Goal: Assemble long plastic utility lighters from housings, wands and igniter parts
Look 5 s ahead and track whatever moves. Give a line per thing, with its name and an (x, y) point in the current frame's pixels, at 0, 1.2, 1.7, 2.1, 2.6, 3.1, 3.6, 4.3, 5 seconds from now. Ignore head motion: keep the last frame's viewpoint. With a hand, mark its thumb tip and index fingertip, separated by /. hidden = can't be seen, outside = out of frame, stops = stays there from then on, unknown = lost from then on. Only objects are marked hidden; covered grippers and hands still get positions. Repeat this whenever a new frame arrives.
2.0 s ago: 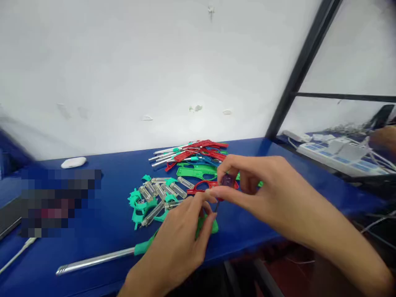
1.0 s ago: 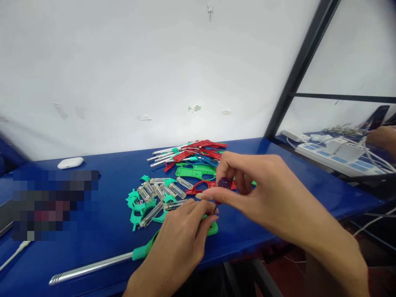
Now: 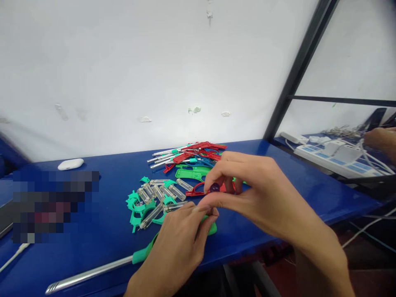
small screwdriver with purple and red handle: (214, 191) (216, 193) (213, 197) (215, 191) (216, 188) (216, 189) (217, 189) (214, 199) (209, 199)
left hand: (212, 215)/(219, 215) (209, 213)/(216, 215) (204, 211)/(214, 216) (205, 210)/(215, 216) (207, 212)/(217, 214) (209, 212)/(216, 217) (209, 211)/(218, 215) (210, 213)/(217, 218) (210, 215)/(216, 219)
right hand: (195, 196)/(209, 194) (208, 200)/(211, 195) (214, 196)/(201, 200) (201, 193)/(200, 179) (201, 189)/(204, 177) (202, 190)/(203, 181) (205, 189)/(199, 182) (217, 188)/(199, 186) (212, 186)/(199, 192)

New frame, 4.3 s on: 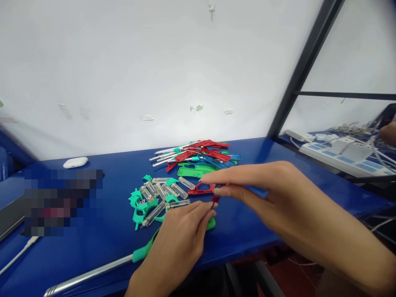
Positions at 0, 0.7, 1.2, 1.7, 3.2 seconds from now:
small screwdriver with purple and red handle: (216, 197) (211, 198) (209, 202) (217, 189) (215, 187)
left hand: (212, 212)/(219, 217) (212, 213)/(219, 218) (210, 213)/(217, 222) (209, 212)/(217, 216) (206, 214)/(217, 209)
right hand: (219, 187)/(201, 185) (214, 184)/(201, 191) (209, 190)/(193, 196) (196, 186)/(223, 187) (205, 191)/(212, 192)

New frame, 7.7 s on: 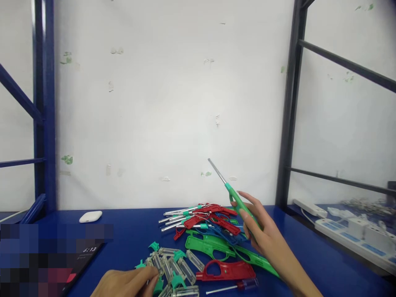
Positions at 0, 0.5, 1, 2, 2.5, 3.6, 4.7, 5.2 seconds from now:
assembled green utility lighter: (234, 195) (220, 209) (200, 256) (208, 259) (218, 264) (218, 274) (214, 263) (144, 219)
right hand: (240, 208)/(238, 194) (232, 224)/(224, 209) (229, 274)/(221, 254) (238, 269)/(227, 253) (243, 264)/(234, 248) (239, 284)/(234, 273) (235, 267)/(231, 252) (253, 214)/(248, 221)

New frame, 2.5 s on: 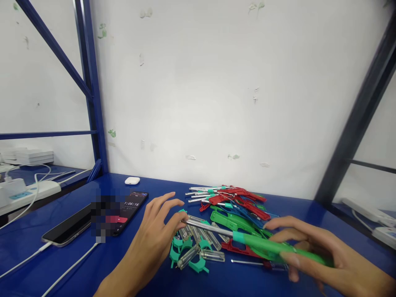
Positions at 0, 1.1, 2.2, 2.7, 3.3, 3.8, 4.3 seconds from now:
assembled green utility lighter: (244, 239) (245, 248) (241, 238) (175, 188) (166, 190) (168, 196) (168, 196)
left hand: (178, 217)/(186, 219) (179, 221)/(188, 228) (178, 218)/(185, 225) (133, 194)/(137, 197) (150, 200)/(149, 201) (150, 224)/(148, 224) (165, 222)/(173, 224)
right hand: (278, 247)/(264, 230) (270, 263)/(262, 251) (267, 247)/(260, 232) (297, 202)/(284, 209) (294, 205)/(282, 215) (288, 208)/(281, 217) (268, 233)/(264, 238)

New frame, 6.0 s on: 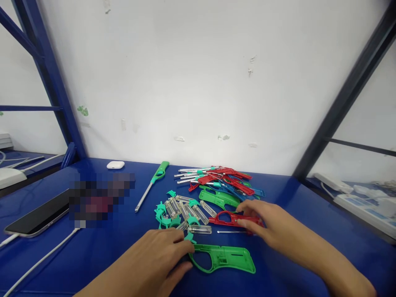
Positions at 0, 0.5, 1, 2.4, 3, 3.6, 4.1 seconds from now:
metal wand with teal collar and wired igniter: hidden hidden (200, 172) (198, 235) (179, 248) (177, 250) (176, 260)
left hand: (187, 259)/(193, 263) (169, 215)/(172, 222) (172, 210)/(174, 219) (190, 239)/(197, 242) (171, 247)/(178, 248) (170, 249)/(173, 260) (174, 269)/(187, 259)
right hand: (239, 219)/(235, 214) (228, 202)/(221, 201) (208, 174)/(207, 168) (204, 259)/(198, 231) (208, 251)/(208, 259) (211, 251)/(204, 263) (212, 261)/(210, 270)

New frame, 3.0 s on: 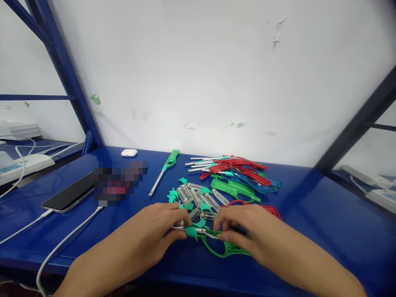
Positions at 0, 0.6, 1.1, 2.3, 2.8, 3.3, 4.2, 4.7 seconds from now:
green lighter housing half: (230, 246) (230, 246) (229, 245) (242, 252) (242, 252) (242, 252) (235, 245) (235, 244)
metal wand with teal collar and wired igniter: (192, 232) (189, 233) (189, 242) (202, 242) (201, 243) (201, 243) (199, 240) (198, 239)
left hand: (184, 230)/(191, 231) (183, 232)/(186, 242) (187, 250)/(200, 242) (197, 241)/(199, 255) (198, 240)/(199, 255) (199, 240)/(201, 252) (193, 239)/(203, 248) (189, 243)/(203, 246)
right hand: (221, 236)/(221, 244) (224, 237)/(217, 247) (225, 246)/(223, 254) (236, 235)/(229, 230) (234, 228)/(236, 233) (233, 224)/(234, 226) (231, 251)/(223, 236) (233, 247)/(224, 235)

